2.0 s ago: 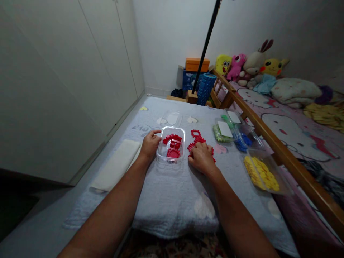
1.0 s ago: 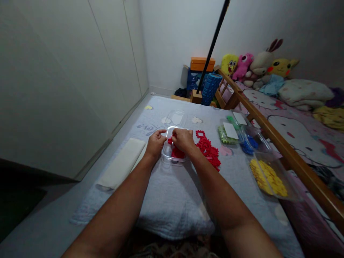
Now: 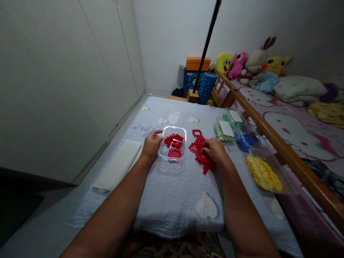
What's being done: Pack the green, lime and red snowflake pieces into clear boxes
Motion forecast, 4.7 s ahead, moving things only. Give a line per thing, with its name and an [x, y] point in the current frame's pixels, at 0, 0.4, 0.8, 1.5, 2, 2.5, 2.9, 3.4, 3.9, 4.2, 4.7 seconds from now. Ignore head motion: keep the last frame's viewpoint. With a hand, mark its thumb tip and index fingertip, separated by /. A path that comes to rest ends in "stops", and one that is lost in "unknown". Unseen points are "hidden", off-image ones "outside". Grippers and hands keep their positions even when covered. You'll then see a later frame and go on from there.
red snowflake piece: [202, 150] [203, 140] [180, 141] [176, 147] hidden hidden hidden hidden hidden hidden hidden
red snowflake piece: hidden hidden hidden hidden [203, 151] [203, 150] [201, 143] [173, 140] [175, 142] hidden hidden
right hand: [205, 148]/[203, 149] [206, 143]/[203, 143] [184, 146]/[182, 145] [182, 144]/[179, 145] [209, 153]/[203, 152] [207, 150]/[202, 152] [205, 147]/[201, 147] [176, 137]/[174, 137] [182, 134]/[176, 131] [198, 141]/[194, 139] [204, 158]/[205, 157]

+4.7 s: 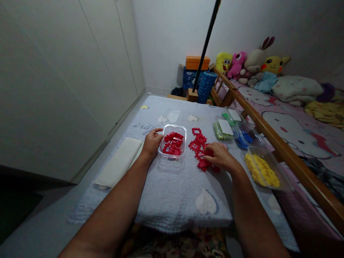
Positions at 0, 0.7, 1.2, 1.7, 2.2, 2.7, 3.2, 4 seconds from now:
red snowflake piece: [205, 154] [202, 152] [177, 145] [176, 143] [176, 143] [178, 135] [178, 136] hidden
right hand: [203, 156]/[205, 155] [201, 150]/[201, 150] [178, 144]/[179, 143] [175, 145]/[178, 145] [175, 146]/[176, 146] [178, 135]/[181, 135] [181, 131]/[181, 130] [216, 165]/[217, 162]

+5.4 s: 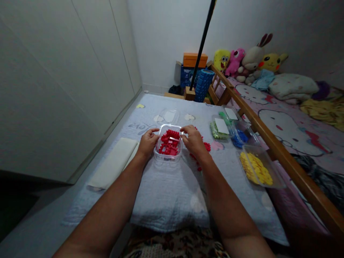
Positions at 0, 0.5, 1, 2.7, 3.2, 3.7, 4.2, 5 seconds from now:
small red snowflake piece: hidden [209, 153] [202, 146] hidden hidden hidden hidden hidden
red snowflake piece: hidden hidden hidden [201, 152] [198, 144] [177, 134] hidden hidden
right hand: [183, 135]/[179, 133] [206, 156]/[207, 155] [199, 149]/[197, 146] [202, 153]/[200, 154] [199, 144]/[196, 145] [179, 132]/[177, 132] [184, 130]/[182, 126] unknown

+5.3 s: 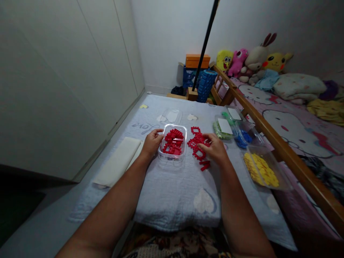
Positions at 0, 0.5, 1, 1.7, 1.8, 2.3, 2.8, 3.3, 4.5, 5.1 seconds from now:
red round snowflake piece: [202, 142] [179, 142] hidden hidden hidden hidden hidden hidden hidden hidden
red stick piece: [204, 163] [204, 163] [204, 163] [204, 162] [204, 162] [204, 153] [172, 129] [170, 132] hidden hidden
red stick piece: [205, 167] [205, 167] [205, 167] [205, 167] [205, 167] [205, 167] hidden hidden [184, 141] [168, 131]
right hand: [198, 144]/[200, 138] [174, 147]/[180, 140] [184, 141]/[185, 138] [205, 165]/[205, 163] [205, 166]/[205, 164] [203, 155]/[202, 156] [175, 129]/[173, 130] [172, 128]/[170, 129] [190, 144]/[187, 144] [173, 130]/[167, 130]

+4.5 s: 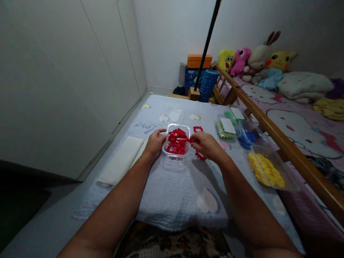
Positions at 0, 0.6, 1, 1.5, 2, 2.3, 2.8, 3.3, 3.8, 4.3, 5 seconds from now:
red stick piece: [187, 140] [171, 130] hidden hidden hidden hidden hidden hidden hidden hidden hidden
red open-centred snowflake piece: [200, 156] [200, 156] [200, 156] [201, 152] [195, 144] [180, 148] hidden hidden hidden hidden hidden
red snowflake piece: hidden hidden hidden hidden hidden hidden [201, 139] [202, 139] [181, 143] [174, 147] hidden
right hand: [192, 143]/[189, 144] [175, 129]/[169, 130] [199, 137]/[194, 136] [203, 158]/[203, 159] [200, 149]/[198, 150] [182, 148]/[182, 149] [203, 138]/[201, 140] [201, 140]/[203, 137] [181, 148]/[180, 140] [175, 150]/[174, 145] [207, 149]/[209, 145]

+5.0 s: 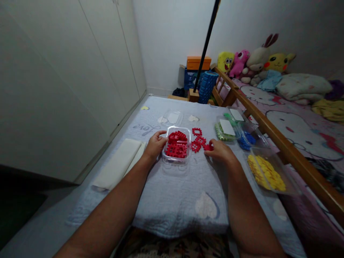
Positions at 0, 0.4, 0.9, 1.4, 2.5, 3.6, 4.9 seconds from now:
red round snowflake piece: [208, 148] [205, 141] [182, 147] stops
red snowflake piece: [201, 141] [201, 141] [201, 141] hidden [199, 143] [198, 138] [176, 145]
right hand: [206, 152]/[209, 147] [203, 145]/[205, 141] [182, 152]/[180, 146] [195, 143]/[191, 141] [202, 142]/[199, 145] [196, 143]/[196, 137] [200, 148]/[201, 143]

